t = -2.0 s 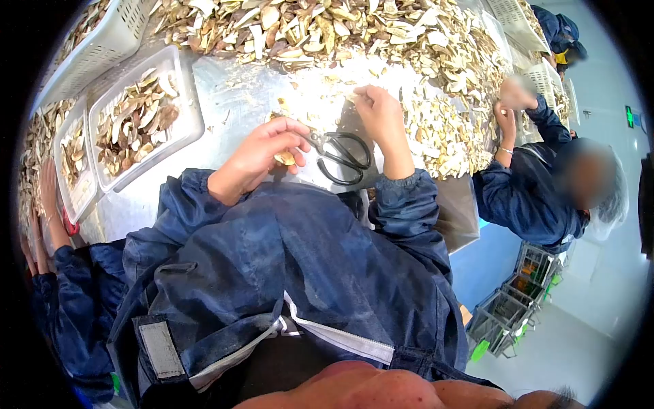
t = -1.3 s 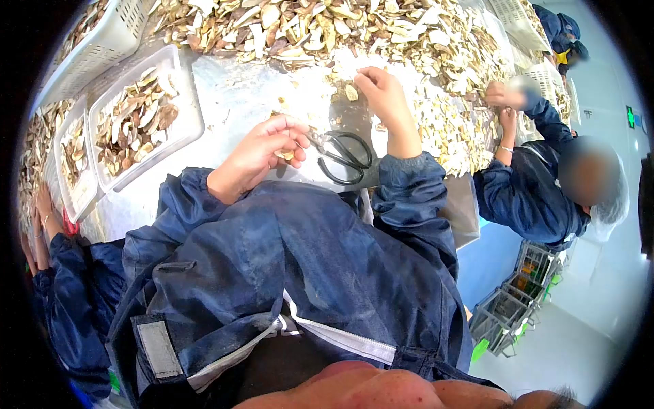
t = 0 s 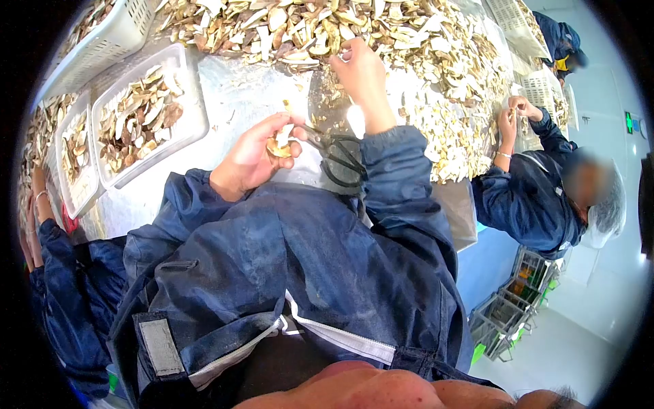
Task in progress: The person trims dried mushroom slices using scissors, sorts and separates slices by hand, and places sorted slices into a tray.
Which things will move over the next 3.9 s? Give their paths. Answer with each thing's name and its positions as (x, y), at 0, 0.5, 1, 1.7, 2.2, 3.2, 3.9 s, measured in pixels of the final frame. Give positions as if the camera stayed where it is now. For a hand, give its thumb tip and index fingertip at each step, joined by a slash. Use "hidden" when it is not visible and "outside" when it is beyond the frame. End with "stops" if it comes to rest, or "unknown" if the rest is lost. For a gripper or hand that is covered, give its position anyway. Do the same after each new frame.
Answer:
left hand: (283, 116)/(302, 121) (287, 116)/(298, 116) (292, 118)/(299, 121) (294, 123)/(298, 128) (302, 126)/(305, 133) (282, 119)/(295, 134) (275, 120)/(283, 128)
right hand: (332, 58)/(346, 52) (334, 85)/(332, 85) (301, 123)/(302, 125) (327, 105)/(329, 108) (312, 113)/(313, 123) (322, 60)/(334, 52) (362, 95)/(364, 98)

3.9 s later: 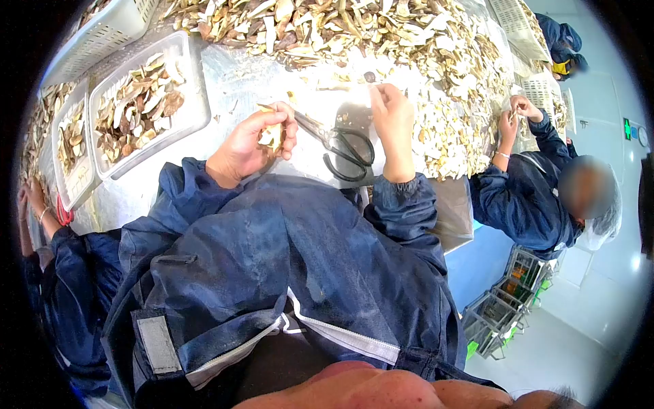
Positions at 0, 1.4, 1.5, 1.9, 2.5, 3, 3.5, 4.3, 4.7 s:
handful of dried mushroom slices: (271, 137) (280, 127) (281, 127) (283, 128) (271, 127) (278, 131) (273, 133) (274, 133) (262, 123)
left hand: (281, 111)/(289, 119) (305, 133)/(300, 134) (305, 135)/(301, 133) (307, 136)/(305, 133) (271, 101)/(297, 99) (274, 105)/(299, 109) (274, 104)/(290, 113) (278, 108)/(296, 116) (260, 96)/(281, 104)
right hand: (368, 89)/(370, 93) (305, 120)/(310, 125) (302, 122)/(309, 129) (323, 108)/(321, 109) (335, 61)/(338, 54) (339, 71)/(340, 71) (359, 65)/(361, 65) (362, 68)/(356, 69) (347, 87)/(345, 89)

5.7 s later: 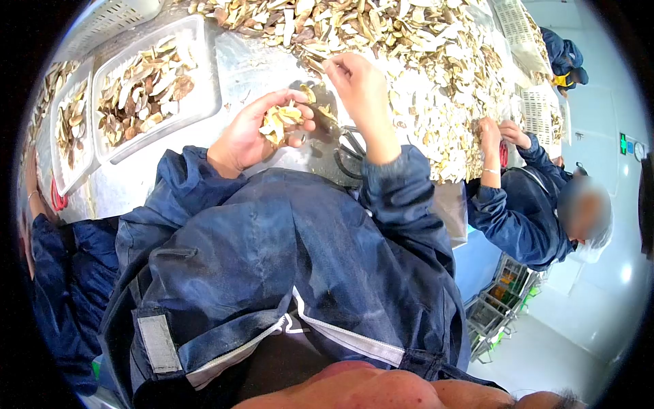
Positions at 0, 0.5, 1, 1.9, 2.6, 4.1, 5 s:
handful of dried mushroom slices: (280, 121) (275, 114) (274, 112) stops
left hand: (280, 91)/(303, 98) (273, 88)/(292, 90) (266, 82)/(291, 86) (269, 82)/(293, 83) (265, 74)/(295, 74) (255, 72)/(292, 77) (264, 80)/(292, 80)
right hand: (326, 66)/(332, 61) (332, 86)/(341, 84) (326, 86)/(335, 83) (335, 68)/(336, 72) (315, 69)/(319, 71) (307, 49)/(314, 38) (310, 56)/(319, 58)

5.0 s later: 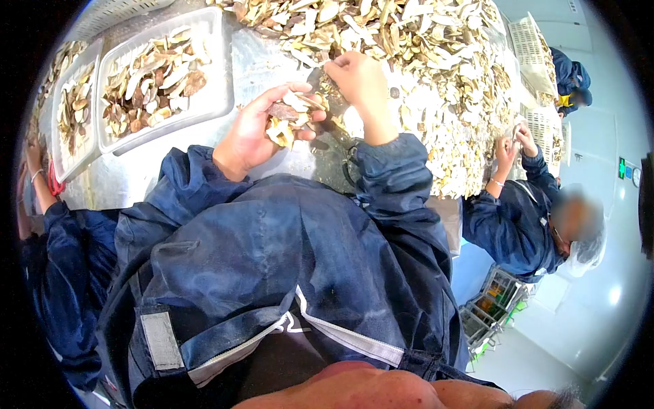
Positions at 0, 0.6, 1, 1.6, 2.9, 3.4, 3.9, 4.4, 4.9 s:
handful of dried mushroom slices: (289, 116) (294, 119) (292, 119) (285, 114) (163, 81) (163, 81) (163, 81) hidden hidden
long pale mushroom slice: hidden hidden hidden hidden (320, 89) (318, 105) (293, 101) hidden hidden
brown oval mushroom slice: hidden hidden hidden hidden hidden (142, 174) (142, 174) (142, 174) (149, 145)
left hand: (282, 87)/(310, 89) (287, 87)/(316, 89) (285, 90)/(314, 92) (272, 77)/(311, 86) (156, 40)/(150, 28) (310, 93)/(318, 89) (284, 87)/(299, 85) (124, 170)/(120, 171) (153, 147)/(145, 142)
right hand: (328, 64)/(336, 67) (342, 93)/(343, 100) (322, 73)/(341, 79) (331, 48)/(338, 38) (327, 92)/(326, 80) (325, 109)/(325, 103) (350, 107)/(348, 105) (370, 65)/(381, 71) (394, 82)/(397, 74)

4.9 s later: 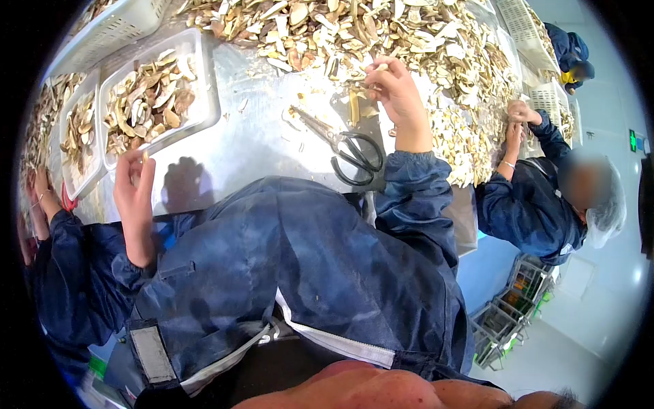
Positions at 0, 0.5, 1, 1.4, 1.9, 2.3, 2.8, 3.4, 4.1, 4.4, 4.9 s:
handful of pale mushroom slices: hidden hidden (291, 130) (281, 131) (290, 139) (289, 143) (290, 143) (289, 142) (282, 131) (277, 132) (277, 128)
left hand: (149, 160)/(142, 156) (208, 83)/(208, 68) (290, 99)/(312, 110) (290, 103)/(310, 110) (296, 107)/(314, 126) (297, 104)/(315, 134) (298, 102)/(314, 135) (297, 104)/(315, 128) (283, 94)/(306, 107) (286, 106)/(298, 114) (281, 97)/(295, 113)
right hand: (370, 69)/(375, 61) (356, 86)/(360, 86) (349, 88)/(353, 79) (375, 88)/(378, 85) (373, 92)/(374, 90) (378, 88)/(387, 82) (388, 91)/(392, 89) (333, 95)/(336, 95) (320, 76)/(329, 77) (320, 66)/(331, 64) (326, 55)/(334, 52)

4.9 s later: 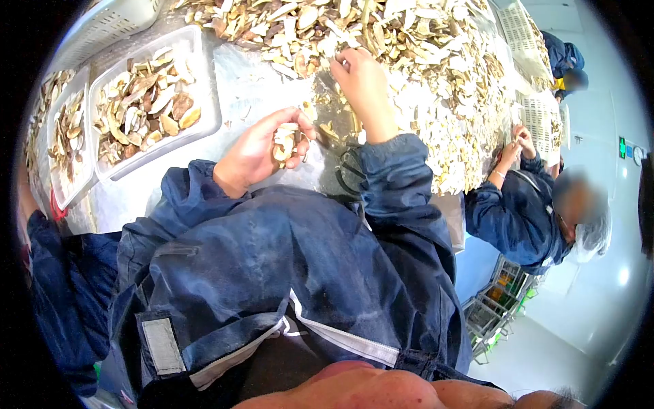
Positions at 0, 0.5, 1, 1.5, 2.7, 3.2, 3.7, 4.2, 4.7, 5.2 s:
handful of pale mushroom slices: (285, 142) (283, 139) (286, 143) (284, 143) (280, 135) (280, 130) (280, 125) (277, 124) (276, 126) (272, 122)
left hand: (290, 109)/(305, 127) (282, 101)/(304, 118) (288, 109)/(309, 120) (298, 114)/(307, 115) (280, 105)/(302, 110) (278, 102)/(299, 102) (267, 94)/(295, 94) (265, 92)/(298, 91) (265, 93)/(294, 98) (256, 91)/(285, 90)
right hand: (334, 63)/(341, 61) (347, 97)/(347, 104) (337, 89)/(347, 87) (316, 122)/(316, 130) (351, 74)/(349, 69) (352, 84)/(354, 77) (318, 64)/(329, 61) (315, 89)/(313, 82) (332, 84)/(341, 76) (325, 86)/(335, 84)

